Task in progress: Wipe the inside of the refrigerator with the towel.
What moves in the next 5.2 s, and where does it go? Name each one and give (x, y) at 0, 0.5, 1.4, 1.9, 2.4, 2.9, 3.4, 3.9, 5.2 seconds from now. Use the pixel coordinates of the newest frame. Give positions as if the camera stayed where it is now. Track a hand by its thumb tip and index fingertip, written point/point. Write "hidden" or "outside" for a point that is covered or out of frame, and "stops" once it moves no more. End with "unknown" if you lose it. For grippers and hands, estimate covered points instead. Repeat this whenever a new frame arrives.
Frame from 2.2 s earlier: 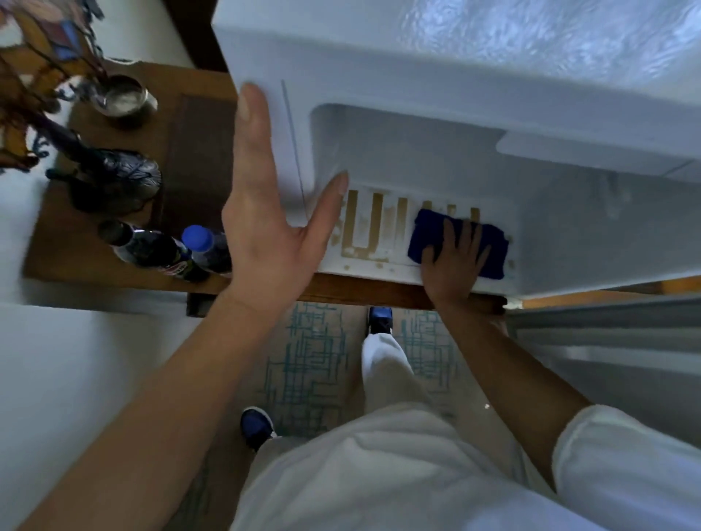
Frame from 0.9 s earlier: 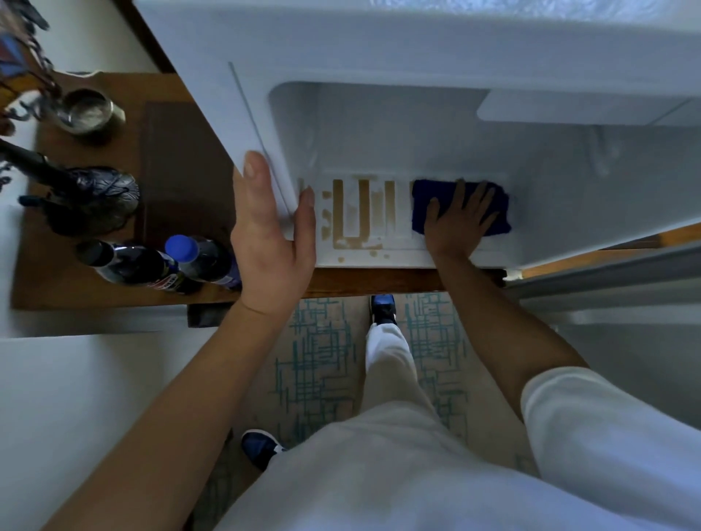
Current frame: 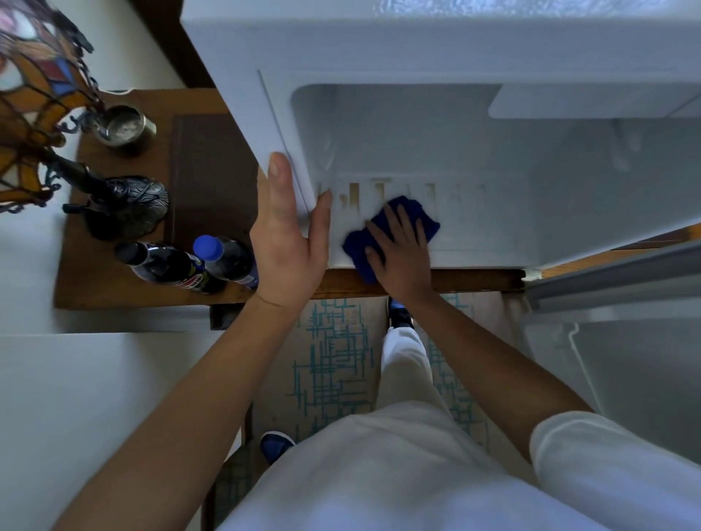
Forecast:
blue towel: (390, 237) (429, 208) (400, 235) (419, 203) (367, 201) (411, 230) (366, 202) (378, 241) (385, 215)
left hand: (322, 194)/(273, 147) (320, 195)/(270, 148) (314, 171)/(274, 118) (320, 171)/(282, 129) (314, 179)/(267, 131) (315, 179)/(275, 129) (315, 179)/(287, 130) (316, 180)/(288, 126) (316, 184)/(276, 136)
right hand: (373, 245)/(374, 222) (407, 210)/(421, 186) (377, 242)/(414, 210) (396, 208)/(433, 185) (350, 209)/(356, 182) (401, 232)/(418, 207) (348, 206)/(354, 185) (365, 247)/(371, 222) (373, 214)/(383, 190)

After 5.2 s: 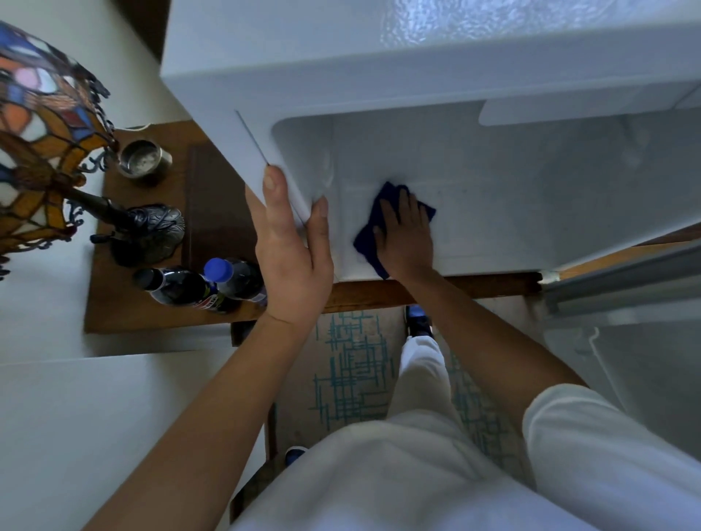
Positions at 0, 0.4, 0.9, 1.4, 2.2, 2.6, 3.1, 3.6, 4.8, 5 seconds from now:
blue towel: (392, 226) (459, 217) (375, 222) (456, 224) (380, 225) (470, 151) (440, 182) (522, 131) (380, 194) (386, 190)
right hand: (380, 225)/(388, 201) (445, 213)/(467, 195) (357, 234)/(358, 210) (443, 219)/(465, 200) (378, 215)/(376, 193) (470, 154)/(496, 135) (434, 180)/(447, 167) (521, 136)/(570, 118) (379, 184)/(392, 161) (388, 172)/(402, 158)

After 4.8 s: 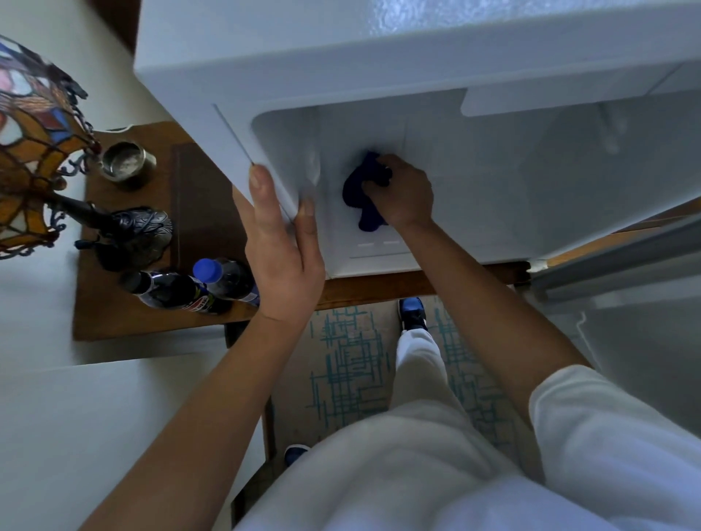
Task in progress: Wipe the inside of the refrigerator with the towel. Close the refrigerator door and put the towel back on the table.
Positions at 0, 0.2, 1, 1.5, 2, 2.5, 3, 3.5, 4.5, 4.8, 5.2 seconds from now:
blue towel: (368, 189) (374, 185) (359, 227) (331, 344) outside outside outside outside hidden outside outside
white refrigerator door: (635, 328) (635, 328) (635, 328) (635, 328) (635, 328) (635, 328) (635, 328) (635, 328) (635, 328) outside outside
left hand: (299, 204)/(252, 164) (301, 207)/(253, 162) (276, 257)/(261, 202) (305, 328)/(300, 263) outside outside outside outside unknown
right hand: (367, 179)/(378, 156) (375, 166)/(388, 153) (364, 206)/(385, 187) (376, 305)/(387, 282) outside outside outside outside unknown

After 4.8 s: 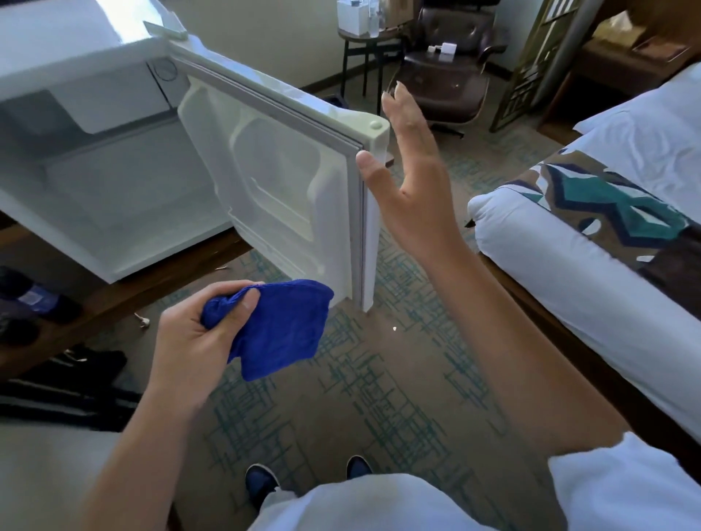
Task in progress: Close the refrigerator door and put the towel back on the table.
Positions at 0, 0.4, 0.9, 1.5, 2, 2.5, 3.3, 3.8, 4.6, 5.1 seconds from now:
blue towel: (274, 323) (250, 327) (221, 320) (84, 321) outside outside outside outside outside outside
white refrigerator door: (283, 175) (279, 172) (279, 178) (251, 201) (214, 190) (190, 188) (172, 160) (160, 156) (151, 151) (135, 167)
left hand: (251, 295)/(263, 288) (224, 299)/(231, 292) (191, 295)/(200, 283) (54, 296)/(61, 287) outside outside outside outside outside outside
right hand: (364, 153)/(387, 103) (347, 169)/(368, 113) (322, 197)/(339, 140) (192, 242)/(189, 185) (66, 262)/(31, 216) outside outside outside outside outside

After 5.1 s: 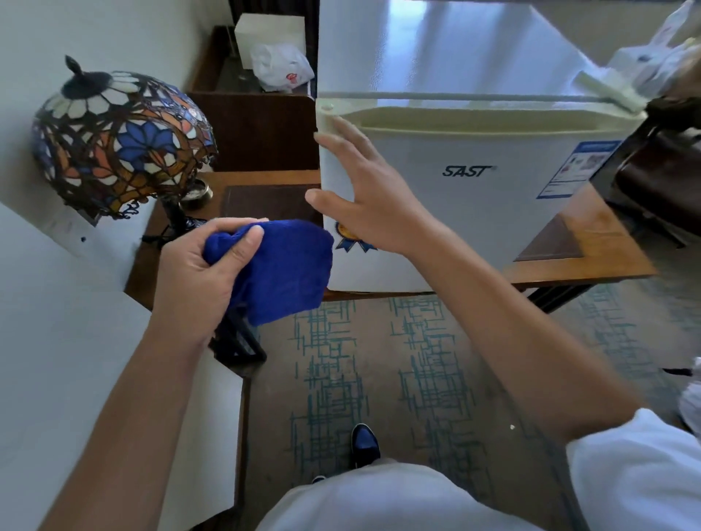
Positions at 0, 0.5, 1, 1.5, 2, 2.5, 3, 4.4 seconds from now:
blue towel: (275, 266) (336, 359) (596, 455) outside outside outside outside (632, 240)
left hand: (254, 230)/(262, 221) (308, 297)/(328, 285) (553, 450)/(578, 410) outside outside outside (698, 212)/outside (609, 233)/(615, 233)
right hand: (311, 190)/(318, 136) (370, 353)/(382, 349) (653, 446)/(657, 433) outside outside outside outside (649, 235)/(641, 232)

